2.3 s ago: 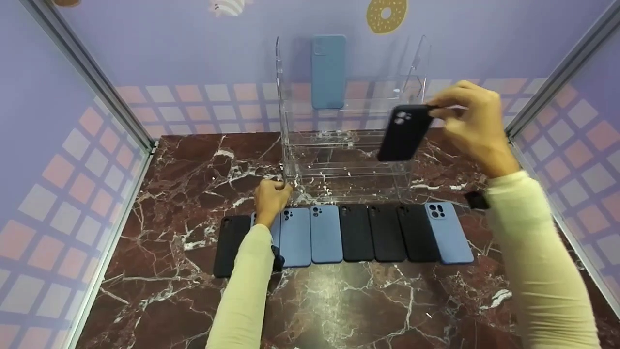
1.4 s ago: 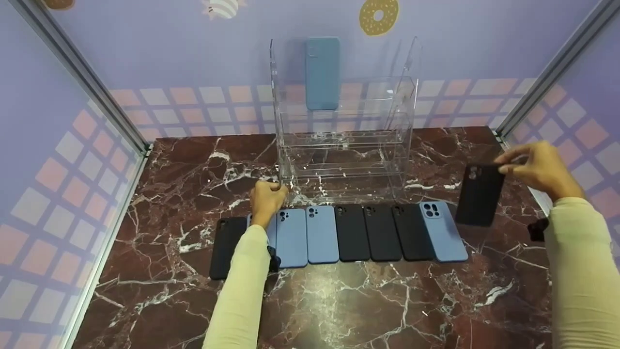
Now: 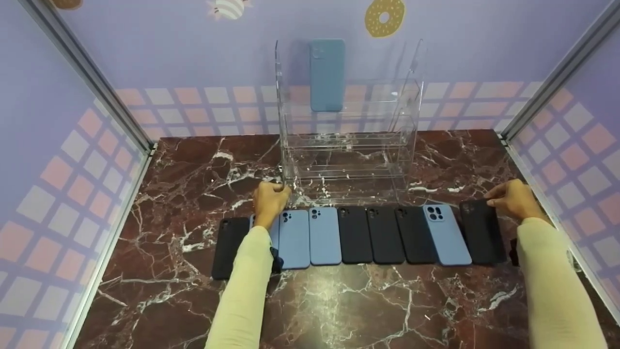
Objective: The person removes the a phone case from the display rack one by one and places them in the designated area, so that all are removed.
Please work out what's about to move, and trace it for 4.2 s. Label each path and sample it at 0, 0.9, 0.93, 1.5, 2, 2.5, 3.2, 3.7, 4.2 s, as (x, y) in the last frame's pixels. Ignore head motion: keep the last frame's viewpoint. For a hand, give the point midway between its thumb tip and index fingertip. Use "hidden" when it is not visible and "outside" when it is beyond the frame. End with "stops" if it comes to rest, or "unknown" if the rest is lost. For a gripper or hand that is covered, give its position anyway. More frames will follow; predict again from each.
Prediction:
right hand: (483, 197) (477, 199) (477, 200) (477, 199) (472, 185) (450, 147) (378, 117) (345, 103) (340, 95)

